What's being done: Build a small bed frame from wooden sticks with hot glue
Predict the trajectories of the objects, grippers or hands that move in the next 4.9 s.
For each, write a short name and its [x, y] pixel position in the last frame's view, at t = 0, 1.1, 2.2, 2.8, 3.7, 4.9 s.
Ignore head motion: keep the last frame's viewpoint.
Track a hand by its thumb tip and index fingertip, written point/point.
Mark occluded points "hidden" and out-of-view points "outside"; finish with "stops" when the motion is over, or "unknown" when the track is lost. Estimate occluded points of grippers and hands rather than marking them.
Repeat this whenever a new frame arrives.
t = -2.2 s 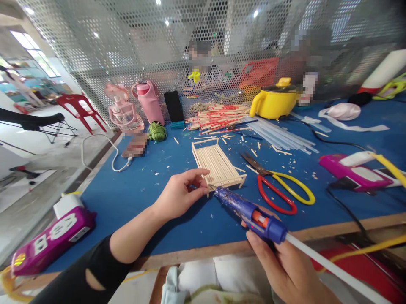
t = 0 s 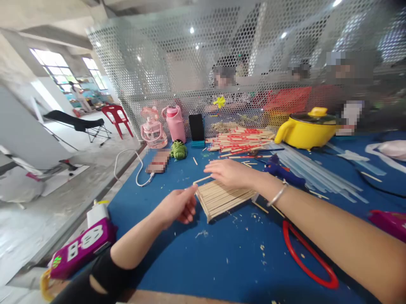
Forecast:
wooden stick bed frame: [225, 196] [233, 210] [233, 210] [234, 226] [237, 230] [237, 230]
left hand: [198, 188]/[195, 201] [208, 189]/[209, 199] [206, 189]/[208, 200] [211, 192]/[205, 200] stops
right hand: [214, 174]/[207, 173] [216, 183]/[207, 182] [216, 183]/[207, 182] [223, 190]/[216, 192] [225, 194]/[220, 196] [226, 194]/[220, 197]

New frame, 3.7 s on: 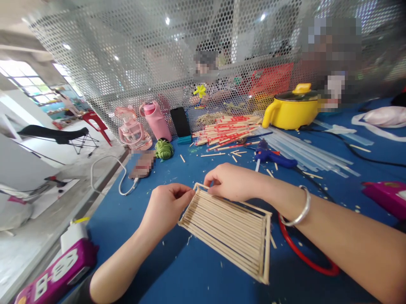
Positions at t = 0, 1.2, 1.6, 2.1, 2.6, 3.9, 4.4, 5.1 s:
wooden stick bed frame: [227, 230] [227, 230] [227, 230] [223, 226] [220, 219] [214, 200] [214, 200] [214, 195]
left hand: [195, 191]/[194, 197] [195, 191]/[194, 197] [195, 190]/[195, 197] [185, 187]/[181, 183] [221, 250]/[232, 232] [236, 175]/[248, 176] [236, 172]/[250, 171] [184, 188]/[185, 184]
right hand: [213, 190]/[208, 193] [213, 190]/[209, 194] [213, 190]/[209, 194] [215, 158]/[223, 161] [273, 258]/[251, 241] [257, 209]/[254, 215] [255, 208]/[252, 211] [293, 231]/[288, 224]

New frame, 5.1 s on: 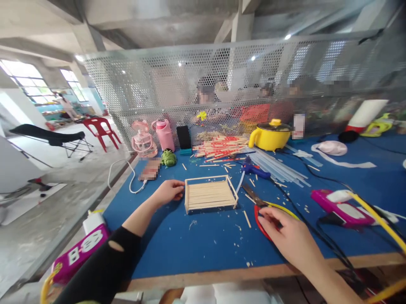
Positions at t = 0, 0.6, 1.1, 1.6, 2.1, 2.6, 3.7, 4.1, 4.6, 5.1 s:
wooden stick bed frame: [211, 194] [211, 195] [210, 193] [202, 194] [203, 196] [201, 199] [208, 201] [208, 196] [226, 179] [236, 200]
left hand: [188, 188]/[188, 187] [187, 186]/[187, 183] [181, 191]/[183, 184] [187, 204]/[189, 196] [185, 190]/[187, 190] [196, 193]/[200, 192] [202, 198]/[207, 196] [197, 192]/[200, 190] [203, 192]/[210, 193] [205, 218]/[211, 214]
right hand: [262, 217]/[260, 214] [261, 203]/[258, 202] [217, 168]/[214, 169] [225, 204]/[219, 197] [238, 193]/[235, 192] [259, 177]/[257, 171] [214, 198]/[210, 197] [213, 196]/[208, 193] [222, 187]/[223, 174] [226, 204]/[231, 186]

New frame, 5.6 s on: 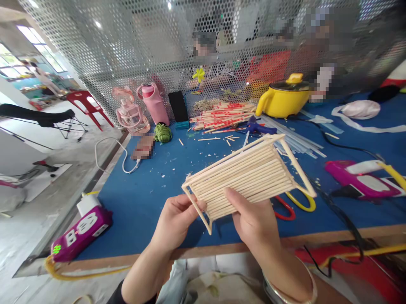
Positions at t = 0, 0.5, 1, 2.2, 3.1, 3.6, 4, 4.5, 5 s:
wooden stick bed frame: [242, 179] [226, 180] [196, 180] [191, 180] [187, 181] [195, 168] [194, 164] [195, 165] [186, 163]
short wooden stick: hidden hidden hidden [219, 150] [220, 183] [221, 181] [212, 182] [223, 181] [223, 179]
left hand: [204, 202]/[210, 204] [197, 189]/[205, 190] [178, 179]/[179, 175] [174, 182]/[177, 175] [201, 202]/[207, 206] [204, 177]/[207, 182] [195, 173]/[196, 181] [194, 173]/[196, 175] [181, 174]/[182, 173]
right hand: [226, 187]/[232, 165] [223, 187]/[217, 176] [280, 189]/[276, 192] [227, 147]/[220, 149] [222, 182]/[224, 180] [222, 184]/[226, 182] [214, 185]/[217, 185] [228, 169]/[230, 171] [245, 159]/[240, 160]

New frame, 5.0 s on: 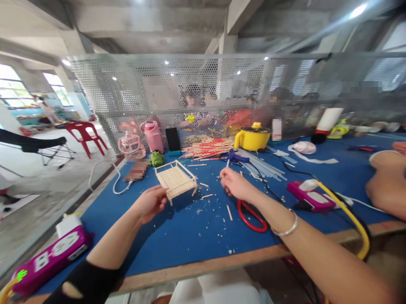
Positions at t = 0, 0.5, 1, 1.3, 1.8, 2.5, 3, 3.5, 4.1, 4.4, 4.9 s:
wooden stick bed frame: [176, 180] [171, 189] [170, 188] [170, 188] [170, 188] [170, 188] [170, 188] [170, 188] [170, 188] [170, 188] [174, 184]
red and yellow scissors: [252, 212] [252, 212] [252, 212] [249, 203] [218, 198] [213, 199] [208, 194] [212, 192] [255, 197] stops
bunch of wooden stick offcuts: [255, 176] hidden hidden hidden hidden [227, 188] [210, 191] [197, 193] [202, 189] stops
left hand: [171, 190]/[172, 190] [163, 193]/[160, 196] [265, 241]/[259, 232] [255, 223]/[255, 229] [209, 230]/[216, 229] [204, 233]/[209, 231] [201, 232]/[206, 229] [207, 231]/[212, 228] [236, 232]/[240, 220] [142, 201]/[140, 197] [170, 188]/[172, 184]
right hand: [225, 178]/[221, 180] [238, 174]/[239, 171] [251, 172]/[251, 169] unknown

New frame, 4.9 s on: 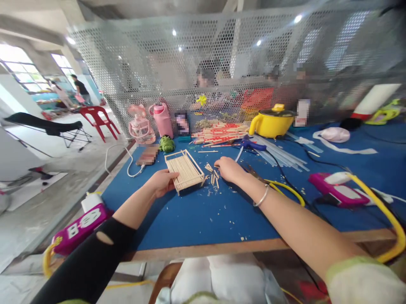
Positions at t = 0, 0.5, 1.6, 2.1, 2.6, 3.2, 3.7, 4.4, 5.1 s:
short wooden stick: hidden hidden [203, 176] [193, 179] [189, 179] [187, 179] [187, 179] [187, 177] [190, 176]
right hand: [215, 171]/[215, 166] [214, 169]/[214, 163] [205, 180]/[206, 184] [192, 182]/[190, 183] stops

